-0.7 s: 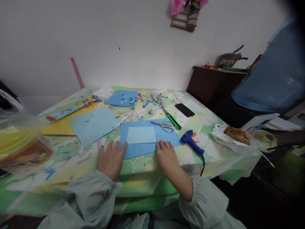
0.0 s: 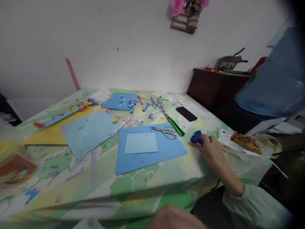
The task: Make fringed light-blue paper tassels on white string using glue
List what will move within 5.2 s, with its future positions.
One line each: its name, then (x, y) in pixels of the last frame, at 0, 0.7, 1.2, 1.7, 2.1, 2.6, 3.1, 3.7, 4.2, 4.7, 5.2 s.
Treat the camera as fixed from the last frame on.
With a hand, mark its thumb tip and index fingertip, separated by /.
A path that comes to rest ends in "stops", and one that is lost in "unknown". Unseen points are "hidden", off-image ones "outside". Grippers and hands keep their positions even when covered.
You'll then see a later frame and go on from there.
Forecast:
green utility knife: (174, 125) (174, 125) (173, 121) (180, 159) (181, 162) (181, 160) (180, 160) (178, 162) (177, 163) (179, 158) (181, 156)
small light-blue paper sheet: (142, 143) (142, 143) (142, 143) (142, 143) (142, 143) (142, 143) (142, 143) (142, 143) (142, 143) (144, 146) (144, 153)
right hand: (204, 146)/(201, 138) (174, 132)/(171, 130) (173, 122)/(175, 118) (188, 164)/(184, 158) (190, 167)/(184, 160) (189, 164)/(181, 157) (189, 165)/(180, 157) (187, 167)/(179, 159) (185, 166)/(178, 158) (187, 163)/(181, 155) (188, 160)/(182, 153)

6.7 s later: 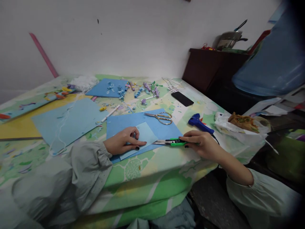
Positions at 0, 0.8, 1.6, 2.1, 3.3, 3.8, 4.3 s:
green utility knife: (176, 142) (175, 146) (170, 147) (177, 143) (177, 134) (169, 137) (169, 137)
small light-blue paper sheet: (142, 137) (141, 138) (140, 137) (143, 135) (142, 129) stops
left hand: (140, 147)/(147, 145) (139, 146)/(147, 145) (139, 146)/(147, 143) (142, 149)/(147, 141) (140, 139)/(139, 139) (138, 140)/(143, 135) (134, 142)/(141, 140)
right hand: (187, 142)/(177, 140) (186, 145)/(175, 142) (184, 147)/(174, 143) (188, 145)/(181, 140) (186, 136)/(180, 130) (178, 138)/(171, 133) (178, 137)/(171, 133)

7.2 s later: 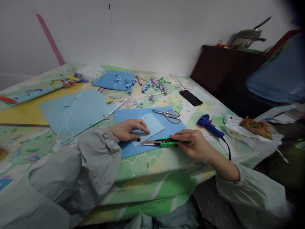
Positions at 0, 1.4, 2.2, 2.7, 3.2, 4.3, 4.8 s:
green utility knife: (166, 142) (172, 140) (164, 145) (164, 146) (163, 146) (185, 124) (185, 122)
left hand: (143, 138)/(151, 134) (147, 139)/(145, 135) (136, 143)/(145, 130) (136, 143)/(146, 130) (135, 143)/(146, 131) (145, 140)/(144, 132) (150, 137)/(151, 136)
right hand: (179, 142)/(169, 138) (183, 143)/(176, 137) (175, 147)/(168, 141) (175, 147)/(167, 141) (174, 148)/(166, 142) (193, 133)/(187, 123) (170, 127)/(166, 120)

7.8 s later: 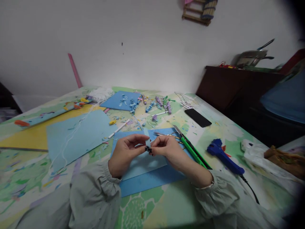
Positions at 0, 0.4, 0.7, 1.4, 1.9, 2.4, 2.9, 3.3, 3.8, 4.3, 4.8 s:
green utility knife: (191, 149) (191, 149) (191, 149) (191, 149) (191, 149) (191, 149) (197, 151) (198, 143) stops
narrow light-blue paper strip: (148, 139) (148, 140) (151, 137) (149, 138) (149, 140) (149, 137) (145, 134) (146, 133) (153, 119) (146, 121) (148, 124)
gold-handled metal scissors: (168, 135) (168, 135) (168, 135) (168, 135) (168, 135) (168, 135) (168, 135) (172, 137) (164, 134) (164, 122) (160, 128)
left hand: (149, 146)/(148, 138) (150, 146)/(148, 137) (148, 143)/(147, 131) (149, 145)/(146, 135) (149, 148)/(146, 138) (150, 141)/(145, 143) (147, 138)/(143, 138) (146, 138)/(145, 138) (153, 121)/(151, 121) (146, 119)/(144, 120) (150, 123)/(148, 124)
right hand: (150, 151)/(153, 149) (150, 150)/(155, 148) (152, 145)/(161, 142) (149, 146)/(155, 142) (151, 148)/(153, 144) (159, 142)/(157, 139) (194, 137)/(192, 130) (176, 141)/(173, 137) (170, 142)/(167, 131) (160, 131)/(159, 132) (155, 137)/(161, 146)

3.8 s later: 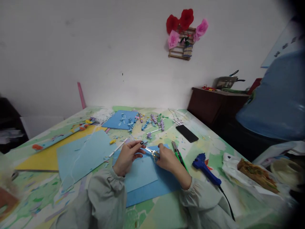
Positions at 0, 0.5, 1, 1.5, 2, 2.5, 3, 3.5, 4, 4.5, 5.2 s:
gold-handled metal scissors: (153, 153) (151, 144) (146, 151) (147, 150) (147, 151) (147, 151) (147, 151) (147, 151) (147, 151) (151, 140) (152, 141)
left hand: (144, 144)/(144, 143) (139, 142)/(138, 141) (142, 145)/(141, 145) (144, 146)/(142, 147) (145, 147)/(143, 148) (146, 147)/(143, 148) (146, 147)/(143, 148) (146, 147)/(143, 148) (145, 147)/(143, 148) (143, 145)/(138, 149) (146, 147)/(144, 145)
right hand: (161, 159)/(158, 149) (151, 150)/(151, 151) (146, 157)/(151, 164) (145, 157)/(149, 164) (145, 158)/(151, 164) (144, 158)/(152, 164) (144, 158)/(153, 165) (144, 159)/(153, 165) (143, 160)/(153, 165) (146, 143)/(149, 149) (146, 147)/(147, 148)

